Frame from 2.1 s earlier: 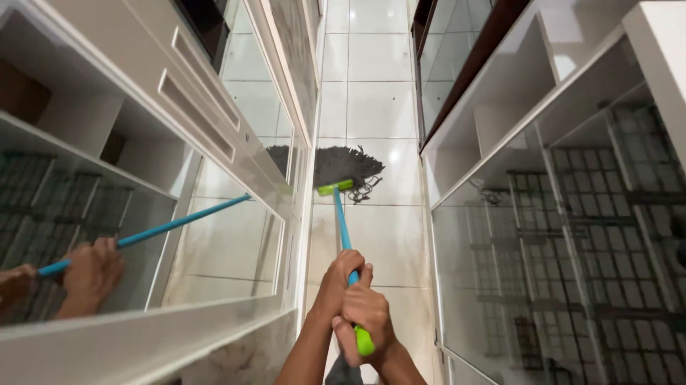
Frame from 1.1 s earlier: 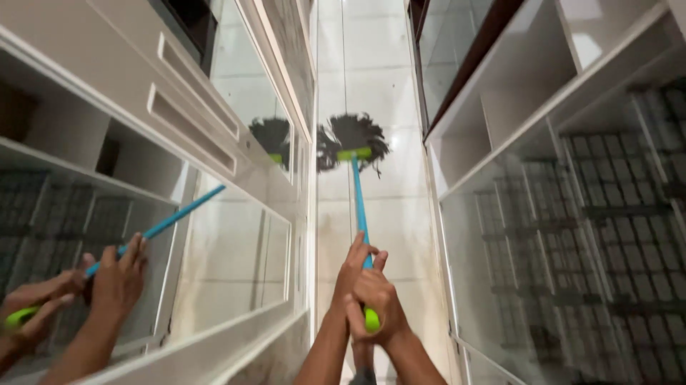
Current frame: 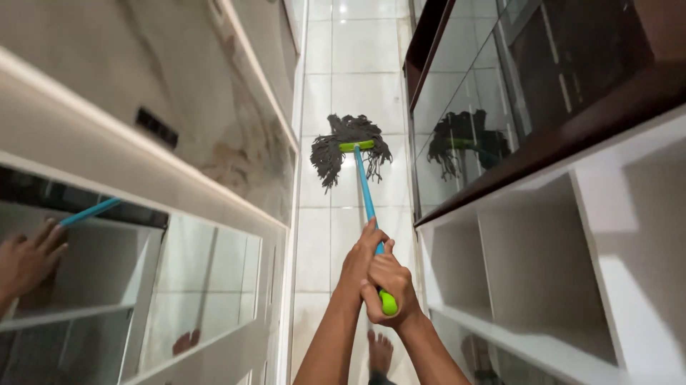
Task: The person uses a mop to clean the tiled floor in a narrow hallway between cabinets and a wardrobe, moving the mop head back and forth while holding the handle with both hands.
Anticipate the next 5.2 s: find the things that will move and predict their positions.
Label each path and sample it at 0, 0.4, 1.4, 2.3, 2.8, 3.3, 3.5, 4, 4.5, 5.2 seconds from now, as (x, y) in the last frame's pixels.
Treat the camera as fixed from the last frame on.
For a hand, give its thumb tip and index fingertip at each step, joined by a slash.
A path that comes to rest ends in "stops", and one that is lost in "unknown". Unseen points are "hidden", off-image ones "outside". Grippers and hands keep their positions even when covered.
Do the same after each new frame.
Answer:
string mop with blue handle and green ends: (366, 187) (373, 181) (389, 190) (400, 232) (375, 279) (401, 302) (393, 295) outside outside outside
left hand: (386, 250)/(385, 241) (401, 245)/(393, 241) (417, 257)/(412, 260) (427, 302)/(415, 300) (387, 359)/(384, 334) (414, 376)/(420, 360) (405, 369)/(405, 350) outside outside outside
right hand: (370, 283)/(375, 287) (382, 278)/(385, 285) (397, 308)/(410, 316) (405, 351)/(414, 358) outside outside outside outside outside outside

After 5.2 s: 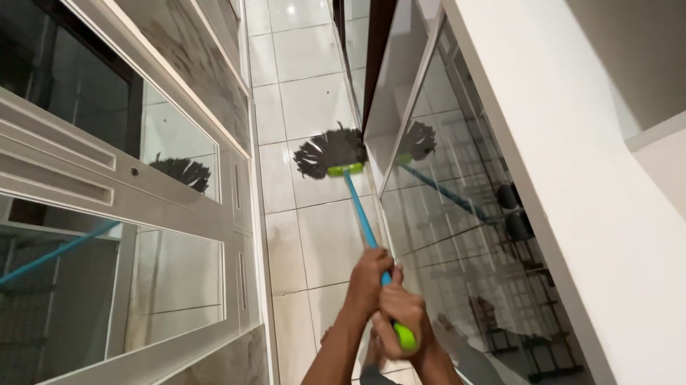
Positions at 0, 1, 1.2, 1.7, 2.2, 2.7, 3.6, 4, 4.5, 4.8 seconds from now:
string mop with blue handle and green ends: (360, 210) (342, 246) (322, 226) (297, 241) (287, 235) (274, 202) (274, 156) (266, 181) (262, 224) (258, 224)
left hand: (395, 266)/(387, 270) (385, 314)/(379, 315) (356, 277)/(351, 282) (343, 302)/(336, 308) (328, 297)/(321, 303) (313, 265)/(305, 265) (302, 216)/(297, 192) (297, 241)/(289, 241) (297, 291)/(294, 289) (303, 279)/(293, 280)
right hand: (378, 315)/(389, 319) (360, 372)/(373, 377) (323, 320)/(336, 323) (304, 364)/(320, 369) (295, 369)/(309, 367) (287, 315)/(289, 312) (283, 222)/(290, 221) (261, 289)/(280, 287) (267, 352)/(288, 350) (260, 334)/(266, 340)

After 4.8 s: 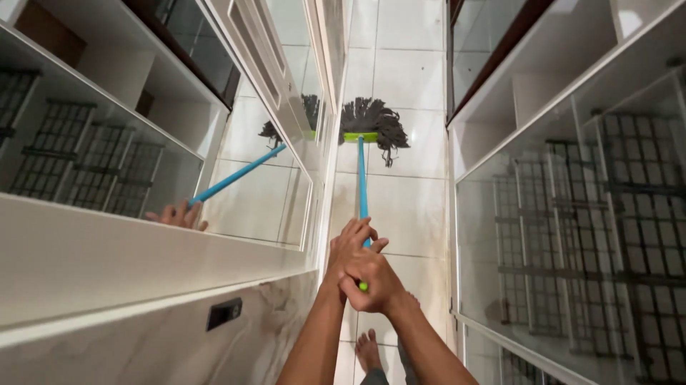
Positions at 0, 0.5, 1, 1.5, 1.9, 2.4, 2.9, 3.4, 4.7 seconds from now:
string mop with blue handle and green ends: (362, 181) (370, 207) (368, 199) (372, 196) (397, 247) (419, 237) (466, 287) (471, 284) (462, 279)
left hand: (386, 244)/(374, 242) (394, 252)/(385, 257) (396, 265)/(386, 267) (389, 260)/(381, 257) (414, 297)/(407, 303) (434, 300)/(430, 292) (495, 346)/(500, 334) (491, 340)/(486, 337) (471, 353)/(468, 331)
right hand: (348, 280)/(352, 286) (364, 299)/(381, 306) (362, 313)/(381, 321) (358, 301)/(368, 306) (380, 375)/(398, 383) (413, 355)/(429, 366) outside outside outside

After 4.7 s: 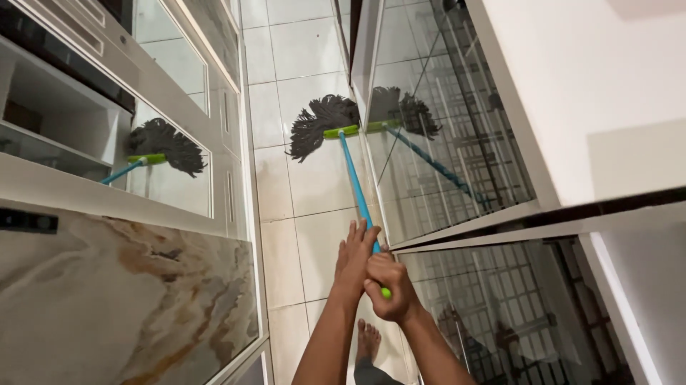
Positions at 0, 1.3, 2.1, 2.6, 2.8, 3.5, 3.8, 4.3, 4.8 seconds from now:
string mop with blue handle and green ends: (355, 180) (316, 215) (296, 235) (281, 224) (275, 237) (256, 244) (262, 224) (288, 231) (346, 242)
left hand: (384, 249)/(378, 230) (359, 264)/(353, 259) (343, 280)/(334, 291) (328, 283)/(316, 291) (329, 283)/(313, 296) (313, 298)/(297, 309) (296, 292)/(285, 293) (329, 288)/(331, 280) (402, 311)/(405, 288)
right hand: (371, 282)/(375, 284) (332, 285)/(340, 286) (314, 356)/(324, 348) (294, 349)/(301, 343) (289, 361)/(299, 354) (270, 384)/(281, 375) (263, 353)/(264, 346) (302, 364)/(308, 361) (384, 368)/(394, 371)

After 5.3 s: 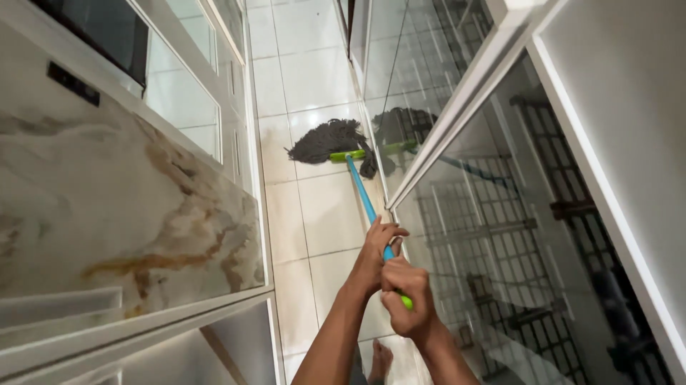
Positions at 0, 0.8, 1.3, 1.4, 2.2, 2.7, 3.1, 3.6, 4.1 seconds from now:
string mop with blue handle and green ends: (361, 190) (343, 128) (338, 130) (338, 138) (367, 186) (357, 207) (356, 209) (350, 218) (332, 198)
left hand: (399, 245)/(405, 232) (367, 197)/(362, 177) (367, 195)/(357, 194) (367, 203)/(359, 202) (404, 226)/(396, 226) (394, 254)/(383, 253) (378, 284)/(377, 262) (390, 289)/(374, 288) (368, 255)/(359, 259)
right hand: (388, 294)/(397, 294) (346, 212)/(350, 210) (344, 228)/(348, 227) (346, 240)/(352, 238) (387, 277)/(399, 281) (370, 303)/(378, 307) (357, 314)/(364, 315) (366, 370)/(376, 370) (346, 325)/(358, 325)

